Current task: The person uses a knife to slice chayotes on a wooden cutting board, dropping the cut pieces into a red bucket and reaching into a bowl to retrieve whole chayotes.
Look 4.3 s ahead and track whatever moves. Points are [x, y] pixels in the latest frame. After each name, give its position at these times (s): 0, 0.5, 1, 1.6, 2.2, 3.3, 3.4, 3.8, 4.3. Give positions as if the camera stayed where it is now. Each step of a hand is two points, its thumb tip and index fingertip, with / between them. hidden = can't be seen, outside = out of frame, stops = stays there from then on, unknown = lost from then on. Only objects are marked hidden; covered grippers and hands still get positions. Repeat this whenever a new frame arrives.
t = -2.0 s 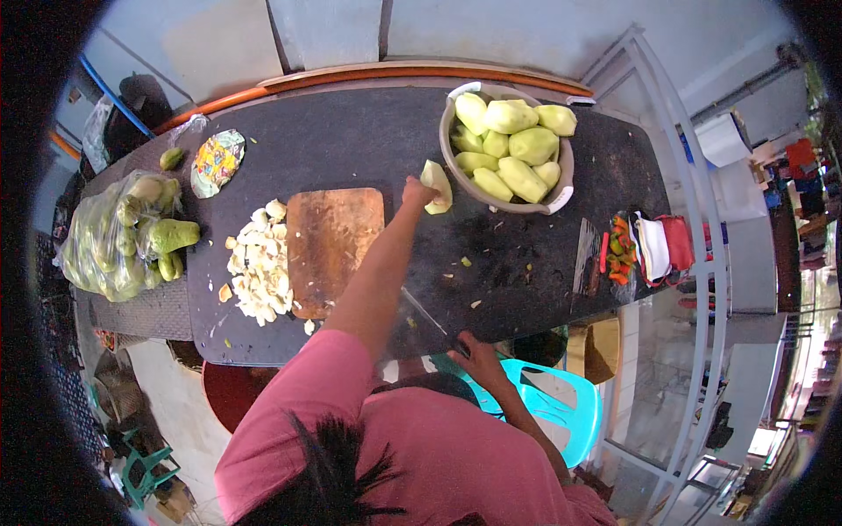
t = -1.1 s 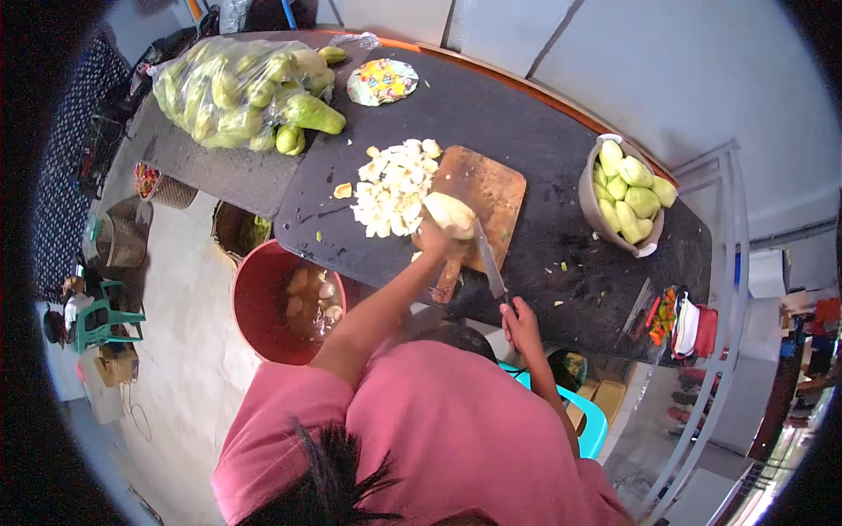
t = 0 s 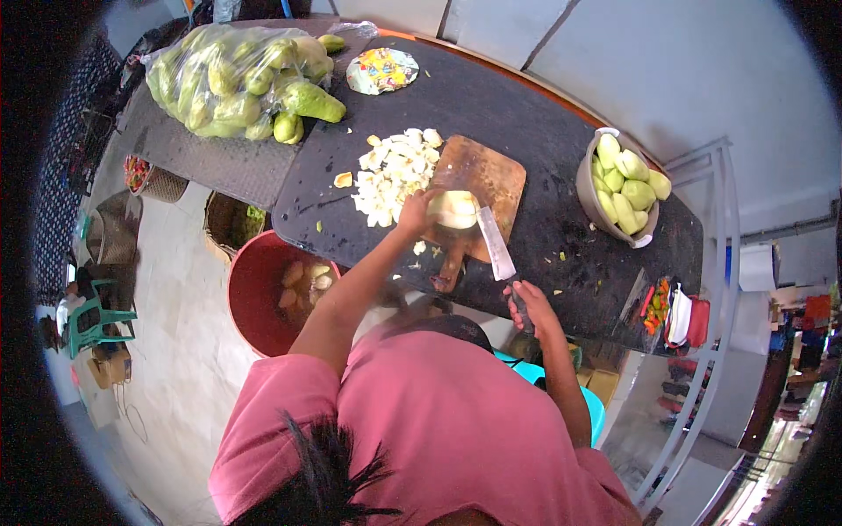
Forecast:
kitchen knife with black handle: [500, 254] [505, 245] [502, 244] [495, 234] [479, 234] [496, 237] [497, 237] [490, 246] [481, 248]
left hand: [438, 219]/[442, 191] [438, 219]/[446, 190] [438, 222]/[442, 190] [450, 225]/[438, 196] [458, 228]/[439, 208] stops
right hand: [519, 283]/[510, 292] [528, 273]/[531, 284] [529, 270]/[532, 284] [509, 265]/[511, 279] [496, 251]/[488, 267] [512, 267]/[513, 273] [512, 268]/[517, 266] [500, 278]/[501, 280] [489, 281]/[492, 294]

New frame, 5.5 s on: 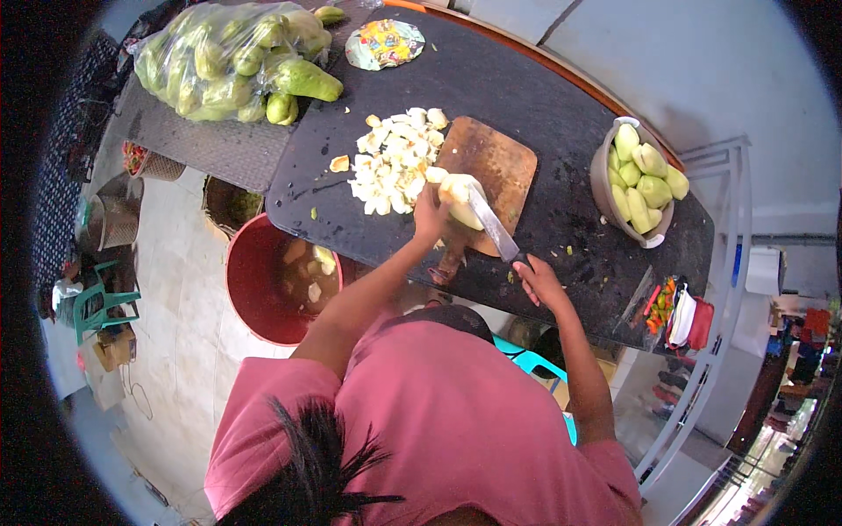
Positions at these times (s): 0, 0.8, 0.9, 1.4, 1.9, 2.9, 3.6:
peeled chayote half: [460, 200] [469, 189] stops
kitchen knife with black handle: [499, 231] [498, 233] [498, 233] [499, 231] [497, 227] [497, 227] [509, 215]
right hand: [516, 265]/[520, 266] [511, 266]/[513, 279] [512, 266]/[513, 280] [511, 265]/[516, 275] [511, 260]/[512, 274] [509, 257]/[515, 268] [525, 247]/[525, 261]

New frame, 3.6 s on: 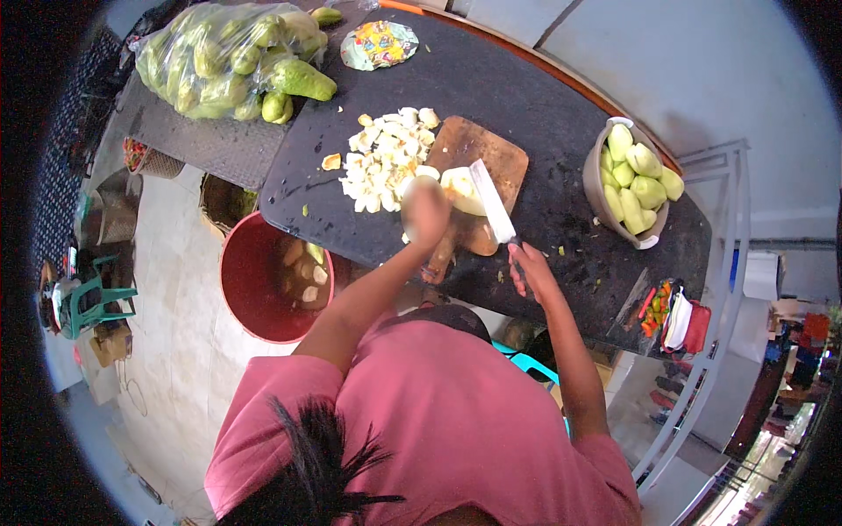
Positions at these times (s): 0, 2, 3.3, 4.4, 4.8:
kitchen knife with black handle: [497, 213] [495, 235] [498, 230] [494, 229] [491, 229]
left hand: [447, 198]/[435, 185] [447, 198]/[438, 182] [456, 176]/[455, 159] [458, 175]/[436, 161] [464, 165]/[442, 151]
right hand: [513, 245]/[513, 260] [512, 269]/[517, 282] [516, 265]/[521, 274] [514, 271]/[528, 268] [506, 266]/[520, 269]

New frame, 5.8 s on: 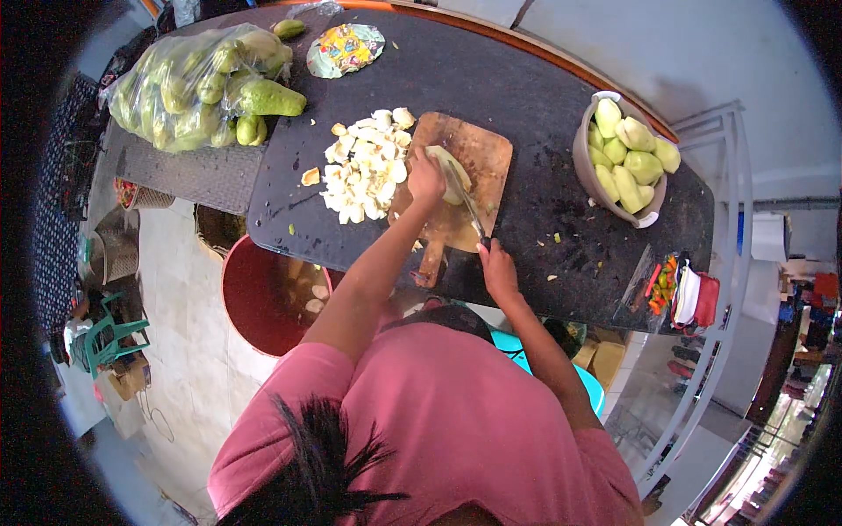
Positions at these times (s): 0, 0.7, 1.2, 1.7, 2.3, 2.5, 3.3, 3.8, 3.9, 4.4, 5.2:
peeled chayote half: [449, 175] [448, 173] [449, 175] [451, 175] [447, 175] [451, 174] [448, 171] [448, 171] [446, 172] [451, 173] [380, 168]
kitchen knife with black handle: [471, 210] [475, 214] [477, 188] [487, 202] [482, 221] [483, 219] [472, 208] [471, 196] [469, 197] [496, 182] [474, 200]
left hand: [433, 154]/[421, 151] [444, 170]/[416, 145] [443, 171]/[415, 147] [445, 174]/[421, 149] [437, 172]/[422, 148] [446, 168]/[428, 147] [439, 163]/[419, 143] [450, 170]/[419, 145] [450, 173]/[417, 146] [448, 175]/[424, 150] [383, 173]/[379, 161]
right hand: [481, 244]/[491, 249] [491, 255]/[506, 257] [479, 228]/[495, 231] [503, 237]/[510, 244] [501, 259]/[516, 256] [502, 256]/[517, 255] [481, 243]/[496, 247] [483, 230]/[492, 237] [480, 232]/[493, 240] [500, 218]/[498, 234] [484, 233]/[487, 245]

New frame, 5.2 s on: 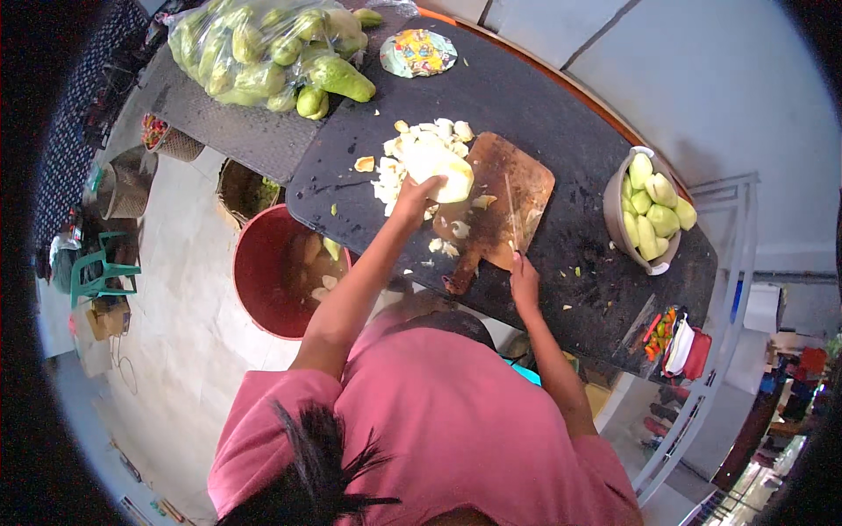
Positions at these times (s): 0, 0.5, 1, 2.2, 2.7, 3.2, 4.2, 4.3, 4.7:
peeled chayote half: [439, 171] [435, 187] [399, 174] [462, 197] [473, 206] [473, 203] [478, 208] [481, 208] [489, 217]
kitchen knife with black handle: [512, 221] [449, 203] [480, 198] [485, 210] [481, 220] [489, 225] [503, 231] [504, 230] [511, 229]
left hand: [444, 176]/[439, 164] [430, 190]/[426, 179] [401, 179]/[404, 176] [466, 199]/[464, 192] [474, 206]/[455, 198] [472, 201]/[450, 173] [478, 203]/[462, 182] [480, 205]/[466, 181] [487, 220]/[480, 193]
right hand: [517, 253]/[515, 266] [480, 244]/[491, 229] [501, 230]/[510, 218] [493, 243]/[504, 233] [490, 257]/[498, 251] [496, 253]/[499, 261] [520, 267]/[514, 289] [520, 267]/[515, 290] [522, 257]/[517, 284]

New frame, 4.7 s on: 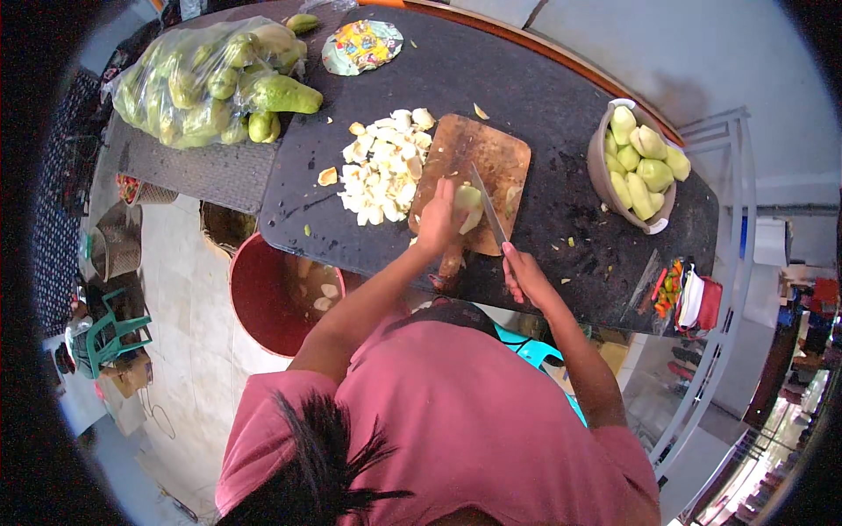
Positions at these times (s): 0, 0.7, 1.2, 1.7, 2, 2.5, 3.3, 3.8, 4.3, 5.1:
peeled chayote half: [467, 206] [459, 208] [441, 212] [442, 207] [449, 208] [454, 212] [446, 207] [441, 207] [428, 208] [292, 277]
kitchen knife with black handle: [492, 216] [475, 205] [468, 196] [457, 208] [463, 222] [464, 206] [469, 213] [461, 189] [507, 197] [468, 184]
left hand: [466, 209]/[453, 183] [459, 210]/[447, 185] [435, 214]/[417, 195] [435, 206]/[426, 201] [448, 211]/[439, 198] [451, 215]/[439, 202] [440, 208]/[437, 198] [434, 213]/[427, 203] [417, 213]/[420, 208] [288, 290]/[292, 285]
right hand: [507, 244]/[508, 272] [488, 238]/[493, 263] [483, 231]/[485, 238] [482, 249]/[494, 252] [483, 262]/[496, 264] [479, 235]/[493, 239] [489, 244]/[503, 247] [476, 222]/[489, 226] [512, 237]/[516, 246] [471, 227]/[476, 233]

